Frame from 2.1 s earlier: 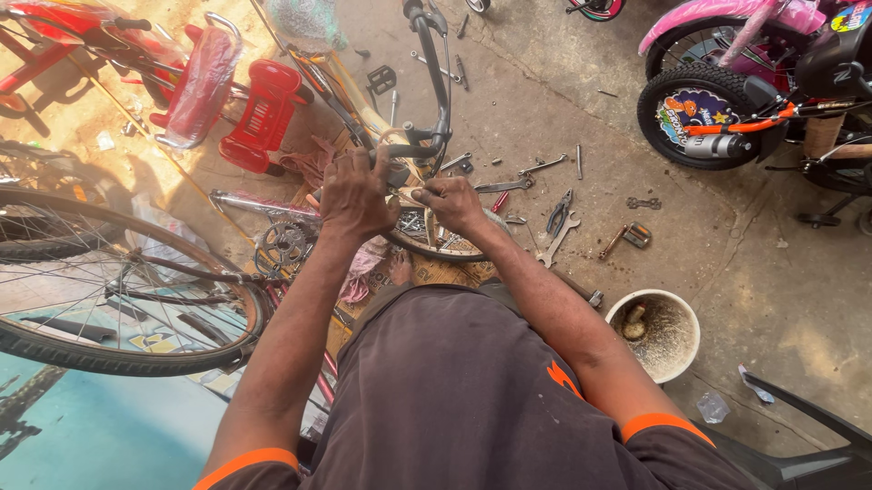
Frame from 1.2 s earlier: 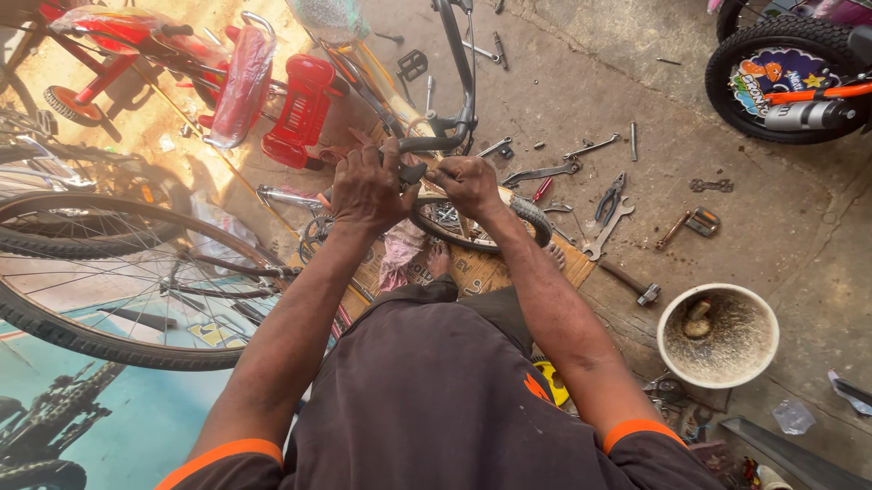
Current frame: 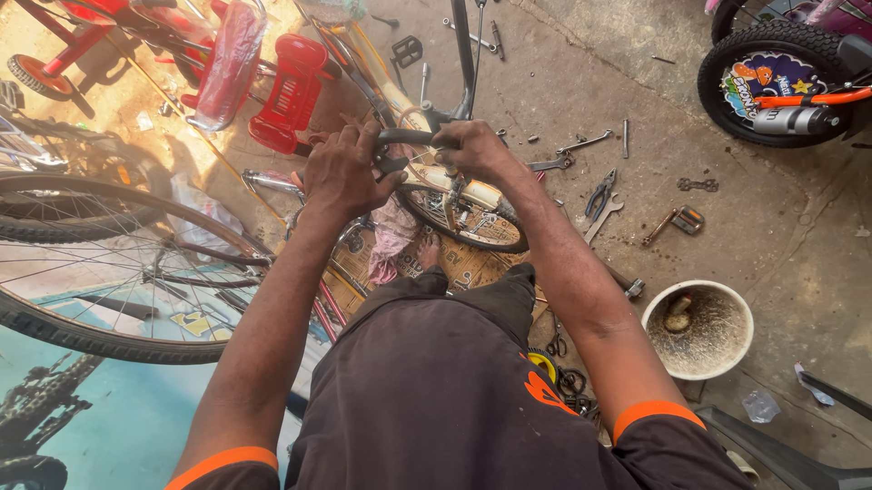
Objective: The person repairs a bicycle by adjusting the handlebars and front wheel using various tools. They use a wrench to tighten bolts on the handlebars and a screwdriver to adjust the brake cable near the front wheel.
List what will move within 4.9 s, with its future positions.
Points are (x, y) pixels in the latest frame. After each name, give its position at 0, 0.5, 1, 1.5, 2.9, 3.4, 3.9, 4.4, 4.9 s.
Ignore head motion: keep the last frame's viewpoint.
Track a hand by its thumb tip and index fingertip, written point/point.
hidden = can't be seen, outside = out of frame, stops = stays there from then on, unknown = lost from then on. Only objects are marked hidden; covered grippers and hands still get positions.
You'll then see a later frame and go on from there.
small yellow and cream bicycle: (417, 133) (417, 131) (434, 141) (434, 141) (434, 141) (434, 141) (465, 169) (465, 160) (460, 157)
left hand: (398, 177)/(374, 122) (403, 175)/(375, 124) (421, 206)/(414, 177) (444, 255)/(441, 238) (460, 281)/(465, 273) (485, 252)/(479, 244) (479, 193)/(465, 191) (489, 178)/(474, 180) (484, 176)/(472, 174)
right hand: (439, 160)/(434, 144) (471, 161)/(472, 131) (555, 193)/(574, 166) (535, 251)/(545, 234) (567, 180)/(569, 170) (608, 149)/(608, 141) (526, 200)/(532, 194) (556, 170)/(557, 147) (545, 173)/(541, 150)

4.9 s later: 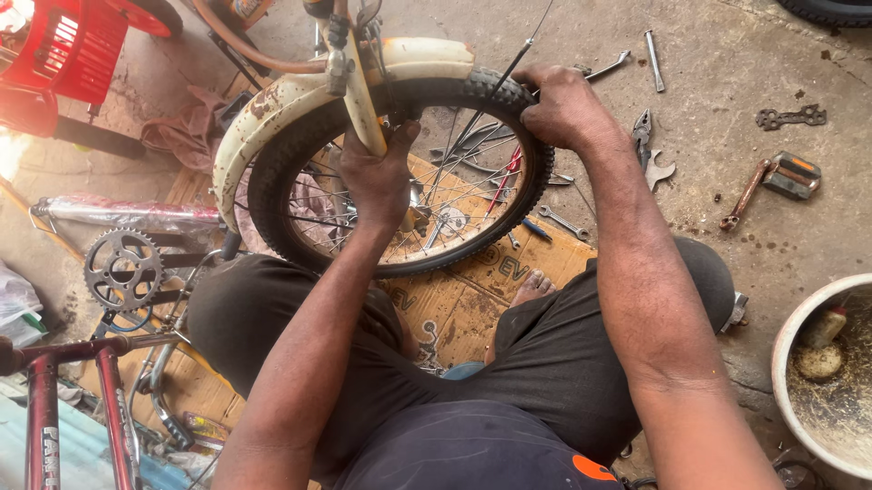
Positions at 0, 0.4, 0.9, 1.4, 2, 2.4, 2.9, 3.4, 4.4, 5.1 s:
small yellow and cream bicycle: (349, 75) (348, 71) (348, 70) (352, 77) (359, 92) (369, 103) (354, 96) (298, 116) (321, 107) (375, 54)
small silver wrench: (436, 229) (436, 229) (436, 229) (436, 229) (436, 229) (436, 229) (436, 229) (436, 229) (477, 221) (581, 68)
left hand: (413, 123)/(392, 126) (416, 124)/(393, 120) (421, 124)/(394, 124) (416, 123)/(384, 126) (414, 121)/(393, 124) (418, 123)/(400, 130) (372, 132)/(387, 130) (305, 144)/(333, 157) (334, 147)/(358, 151) (402, 120)/(415, 137)
right hand: (530, 118)/(517, 78) (514, 126)/(511, 79) (510, 125)/(508, 86) (529, 129)/(532, 86) (577, 169)/(585, 155) (573, 128)/(578, 120) (556, 112)/(550, 137) (485, 185)/(481, 191) (464, 209)/(467, 202) (594, 60)/(592, 46)

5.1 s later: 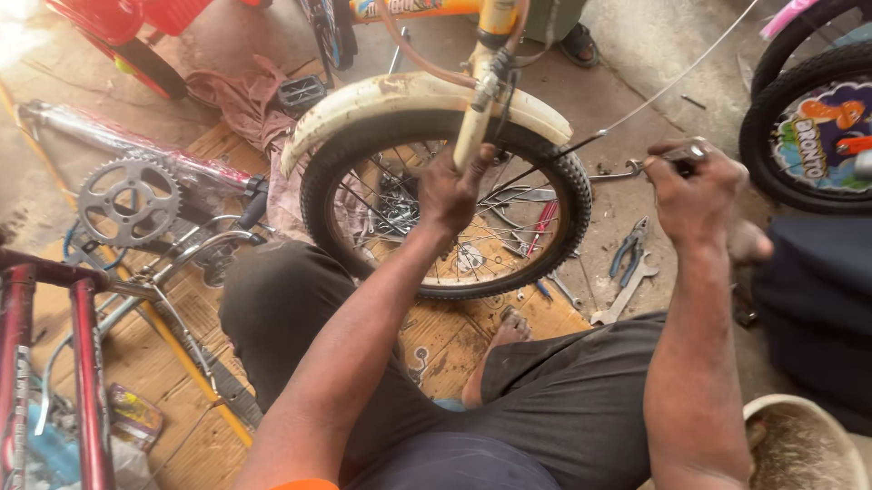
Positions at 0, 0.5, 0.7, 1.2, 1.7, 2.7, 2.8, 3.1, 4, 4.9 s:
small yellow and cream bicycle: (486, 88) (506, 95) (502, 95) (493, 88) (501, 63) (494, 62) (491, 64) (484, 69) (508, 78) (510, 84)
small silver wrench: (670, 159) (634, 151) (623, 149) (628, 144) (621, 134) (644, 134) (647, 134) (650, 137) (502, 92) (496, 56)
left hand: (488, 150)/(478, 169) (513, 168)/(496, 165) (502, 182)/(476, 173) (451, 91)/(442, 53) outside outside unknown
right hand: (653, 158)/(654, 148) (622, 148)/(621, 143) (610, 145)/(607, 140) (606, 142)/(608, 131) (604, 136)/(606, 127) (618, 134)/(621, 127) (622, 136)/(623, 131) (625, 138)/(625, 133) (503, 106)/(510, 110) (509, 35)/(512, 27)

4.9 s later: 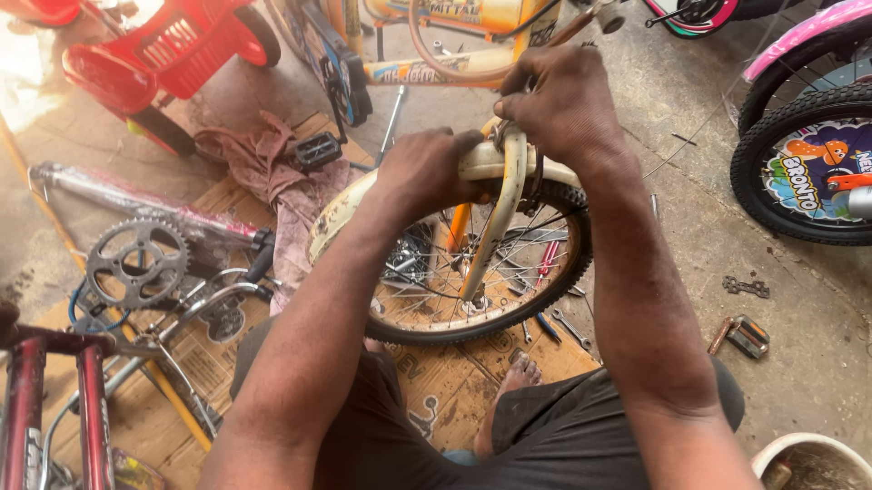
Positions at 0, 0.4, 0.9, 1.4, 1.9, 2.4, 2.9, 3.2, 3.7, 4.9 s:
small yellow and cream bicycle: (512, 143) (511, 140) (501, 157) (491, 158) (460, 153) (425, 147) (440, 139) (446, 140) stops
small silver wrench: (501, 125) (505, 167) (490, 84) hidden hidden hidden (666, 200) hidden hidden hidden
red screwdriver: (546, 263) (546, 263) (546, 263) (546, 263) (557, 284) (547, 270) (669, 220) (609, 194) (599, 174) (595, 165)
left hand: (491, 200)/(480, 144) (488, 187)/(482, 132) (483, 155)/(472, 130) (505, 142)/(479, 131) (440, 164)/(439, 107) (412, 178)/(403, 130) (430, 176)/(427, 123) (438, 175)/(435, 123) (445, 179)/(430, 135) (442, 181)/(428, 138)
right hand: (510, 98)/(512, 92) (500, 165)/(508, 166) (485, 70)/(492, 60) (629, 175)/(638, 176) (561, 291)/(553, 274) (523, 297)/(521, 283) (635, 239)/(648, 202) (627, 234)/(623, 193) (628, 198)/(621, 172) (617, 187)/(617, 170)

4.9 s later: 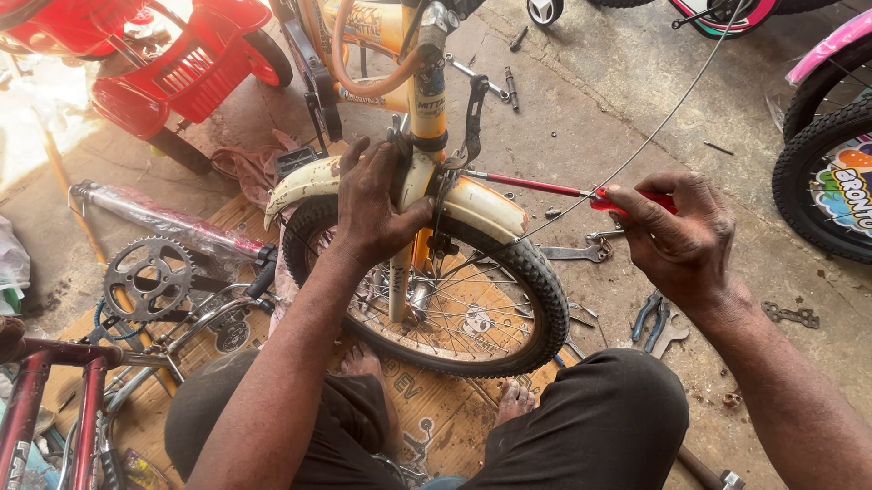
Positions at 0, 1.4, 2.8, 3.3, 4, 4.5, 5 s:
small yellow and cream bicycle: (422, 166) (421, 167) (420, 164) (423, 160) (402, 154) stops
small silver wrench: hidden (681, 220) hidden hidden (380, 188) (375, 144) hidden
red screwdriver: (572, 192) (559, 207) (551, 189) (554, 182) (544, 183) stops
left hand: (422, 204)/(408, 161) (421, 200)/(407, 161) (416, 196)/(413, 145) (422, 158)/(414, 139) (387, 179)/(375, 190) (353, 124)/(338, 140) (381, 119)/(368, 129)
right hand: (610, 211)/(607, 194) (599, 223)/(591, 212) (588, 209)/(590, 208) (587, 207)/(596, 192) (567, 210)/(578, 190) (563, 208)/(574, 185) (562, 208)/(572, 186)

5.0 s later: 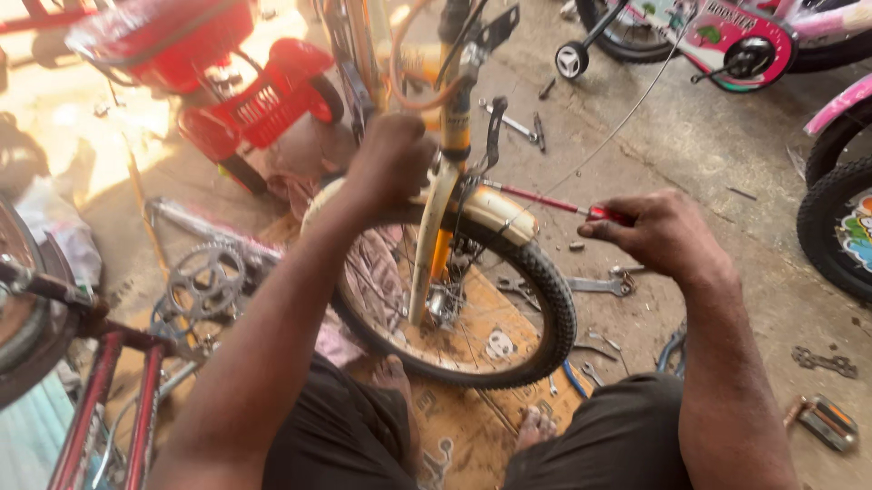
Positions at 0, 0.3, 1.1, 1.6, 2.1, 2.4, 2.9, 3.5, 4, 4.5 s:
small silver wrench: hidden hidden hidden (437, 152) (427, 174) (424, 171) (426, 189) (397, 158) (500, 262) (552, 245)
red screwdriver: (565, 207) (563, 205) (565, 205) (564, 205) (564, 204) (562, 207) (563, 207) (583, 240) (651, 311) (651, 311)
left hand: (428, 148)/(415, 156) (412, 168)/(417, 177) (412, 159)/(404, 168) (418, 151)/(409, 158) (410, 182)/(417, 181) (425, 203)/(413, 185) (418, 191)/(423, 184) (395, 177)/(396, 157) (493, 280)/(498, 257) (449, 246)/(435, 238)
right hand: (587, 234)/(596, 215) (574, 225)/(580, 218) (590, 228)/(599, 212) (595, 229)/(603, 212) (588, 229)/(597, 216) (580, 226)/(593, 213) (583, 228)/(598, 224) (594, 255)/(598, 240) (498, 274)/(486, 271) (548, 244)/(538, 241)

